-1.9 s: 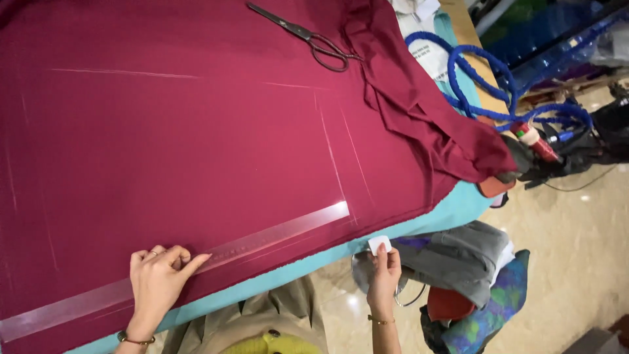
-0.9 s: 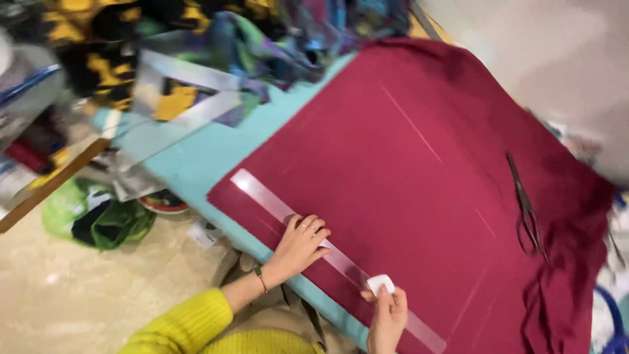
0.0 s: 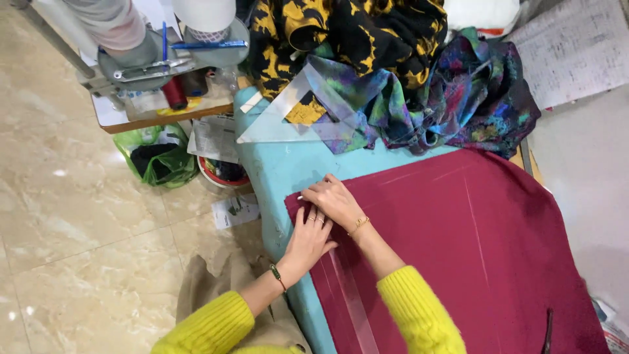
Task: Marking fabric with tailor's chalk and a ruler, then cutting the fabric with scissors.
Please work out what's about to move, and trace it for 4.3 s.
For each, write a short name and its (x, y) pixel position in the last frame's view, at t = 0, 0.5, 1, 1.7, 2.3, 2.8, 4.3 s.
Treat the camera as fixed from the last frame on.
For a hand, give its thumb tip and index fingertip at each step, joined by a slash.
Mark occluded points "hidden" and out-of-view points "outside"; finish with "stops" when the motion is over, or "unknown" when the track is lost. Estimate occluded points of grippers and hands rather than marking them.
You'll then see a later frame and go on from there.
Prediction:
long clear straight ruler: (345, 288) (350, 288) (348, 288) (355, 290) (349, 287) (353, 288) (301, 187)
white tailor's chalk: (301, 198) (326, 191) (310, 194) (378, 303) outside outside (347, 188)
left hand: (336, 248)/(330, 219) (337, 249)/(328, 215) (337, 251)/(328, 213) (351, 298)/(358, 265) (347, 305)/(357, 285) (356, 314)/(359, 298) (294, 193)/(309, 178)
right hand: (307, 196)/(309, 200) (331, 190)/(333, 194) (315, 192)/(320, 196) (381, 303)/(379, 309) outside outside (348, 188)/(356, 185)

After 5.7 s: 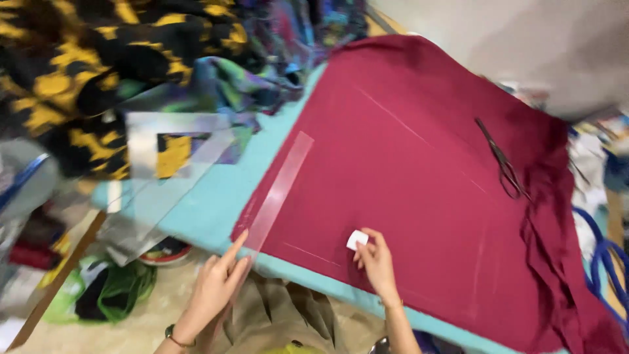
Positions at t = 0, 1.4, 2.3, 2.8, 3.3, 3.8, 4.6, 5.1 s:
long clear straight ruler: (261, 226) (380, 172) (380, 167) stops
white tailor's chalk: (357, 240) (396, 237) stops
large dark tailor's scissors: (501, 160) (504, 157) (547, 197) (331, 266) (242, 323) (226, 304) (222, 272) (232, 247)
left hand: (245, 260)/(246, 230) (373, 169)/(373, 146) (238, 220)/(226, 207) (234, 222)/(239, 210) (227, 231)/(236, 224) (242, 234)/(241, 227) (242, 231)/(239, 221) (241, 230)/(237, 221)
right hand: (359, 244)/(362, 233) (518, 196)/(528, 186) (516, 230)/(522, 229) (337, 311)/(329, 295) outside/(242, 344) (229, 323)/(215, 315) (219, 289)/(203, 285) (233, 264)/(212, 274)

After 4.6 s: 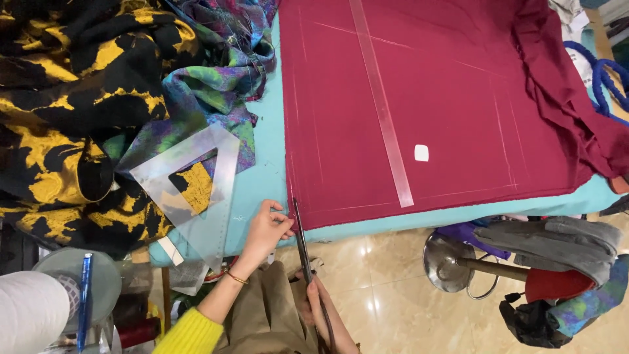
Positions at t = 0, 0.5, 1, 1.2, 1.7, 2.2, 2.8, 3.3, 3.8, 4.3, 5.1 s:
large dark tailor's scissors: (306, 263) (301, 238) (299, 215) (298, 212) (297, 199) (296, 185) (334, 244) (309, 238) (293, 170) (293, 175) (337, 264)
thin burgundy fabric strip: hidden hidden hidden hidden (288, 194) (284, 186) (248, 168) (254, 157) (258, 156) (252, 165) (243, 179)
left hand: (292, 218)/(283, 212) (291, 219)/(282, 212) (289, 220)/(282, 213) (289, 220)/(282, 213) (286, 222)/(278, 211) (285, 223)/(277, 212) (247, 205)/(243, 198) (265, 178)/(253, 159) (253, 162)/(250, 167) (245, 162)/(245, 164) (309, 173)/(304, 168)
right hand: (310, 276)/(290, 279) (308, 250)/(293, 267) (304, 224)/(292, 246) (304, 220)/(294, 243) (304, 205)/(290, 230) (304, 187)/(291, 213) (347, 253)/(321, 268) (323, 243)/(295, 256) (303, 170)/(284, 192) (292, 180)/(285, 199) (348, 279)/(321, 281)

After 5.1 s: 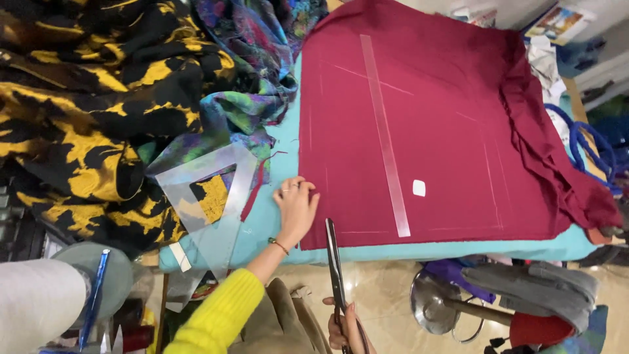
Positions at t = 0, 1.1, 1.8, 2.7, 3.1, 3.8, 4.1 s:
large dark tailor's scissors: (338, 285) (339, 288) (339, 290) (421, 262) (362, 219) (258, 168) (264, 161)
left hand: (318, 195)/(313, 190) (329, 205)/(319, 182) (319, 205)/(312, 185) (431, 266)/(437, 279) (369, 220)/(351, 225) (263, 173)/(249, 178) (266, 170)/(252, 169)
right hand: (349, 300)/(321, 301) (353, 306)/(326, 304) (351, 308)/(323, 304) (414, 291)/(411, 279) (429, 266)/(425, 248) (396, 223)/(400, 204) (409, 219)/(414, 203)

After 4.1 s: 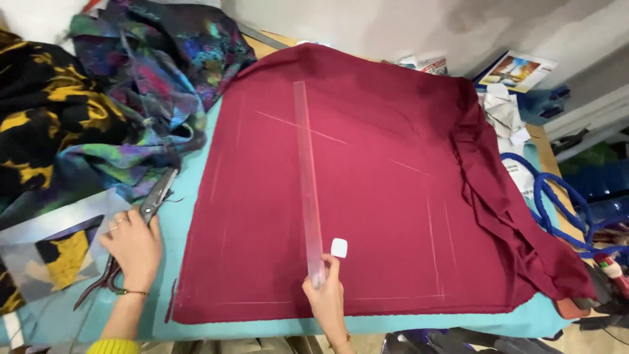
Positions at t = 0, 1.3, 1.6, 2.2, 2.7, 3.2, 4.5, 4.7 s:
long clear straight ruler: (309, 179) (180, 217) (161, 228) (124, 233) (158, 220) (177, 233) (209, 184) (200, 190)
white tailor's chalk: (339, 247) (263, 276) (223, 292) (204, 288) (220, 294) (217, 300) (249, 253) (245, 255)
large burgundy fabric: (354, 192) (354, 192) (354, 192) (342, 170) (337, 177) (336, 170) (340, 190) (343, 187)
left hand: (155, 219)/(135, 217) (229, 285)/(224, 286) (222, 288)/(219, 302) (198, 288)/(202, 290) (213, 294)/(219, 289) (209, 297)/(214, 305) (246, 248)/(239, 238) (241, 249)/(238, 242)
right hand: (310, 282)/(320, 262) (269, 272)/(271, 261) (227, 289)/(226, 276) (367, 190)/(379, 181) (315, 230)/(321, 212) (346, 211)/(355, 195) (453, 217)/(463, 214) (398, 179)/(403, 170)

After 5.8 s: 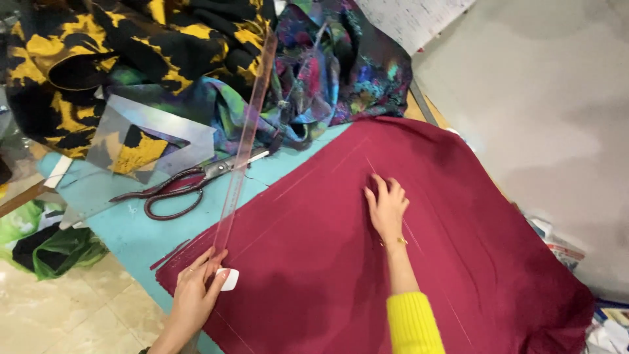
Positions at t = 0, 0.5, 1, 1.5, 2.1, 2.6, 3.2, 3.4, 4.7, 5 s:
long clear straight ruler: (234, 192) (231, 194) (228, 203) (224, 202) (222, 200) (225, 200) (208, 208) (204, 213) (244, 213) (241, 205)
white tailor's chalk: (228, 279) (225, 280) (223, 289) (221, 287) (224, 298) (221, 300) (213, 311) (210, 312) (216, 305) (211, 299)
large burgundy fabric: (378, 251) (373, 246) (370, 248) (378, 269) (381, 271) (382, 268) (382, 248) (379, 255) (369, 287) (358, 276)
left hand: (226, 270)/(227, 256) (223, 271)/(223, 252) (219, 281)/(222, 263) (217, 277)/(218, 269) (221, 289)/(224, 274) (217, 292)/(221, 279) (208, 305)/(206, 286) (204, 306)/(208, 286) (215, 297)/(211, 295) (211, 291)/(210, 284)
right hand: (368, 190)/(375, 178) (408, 194)/(422, 191) (399, 200)/(417, 195) (412, 282)/(430, 280) (432, 276)/(447, 273) (443, 255)/(460, 258) (350, 157)/(360, 145) (328, 216)/(340, 200) outside outside

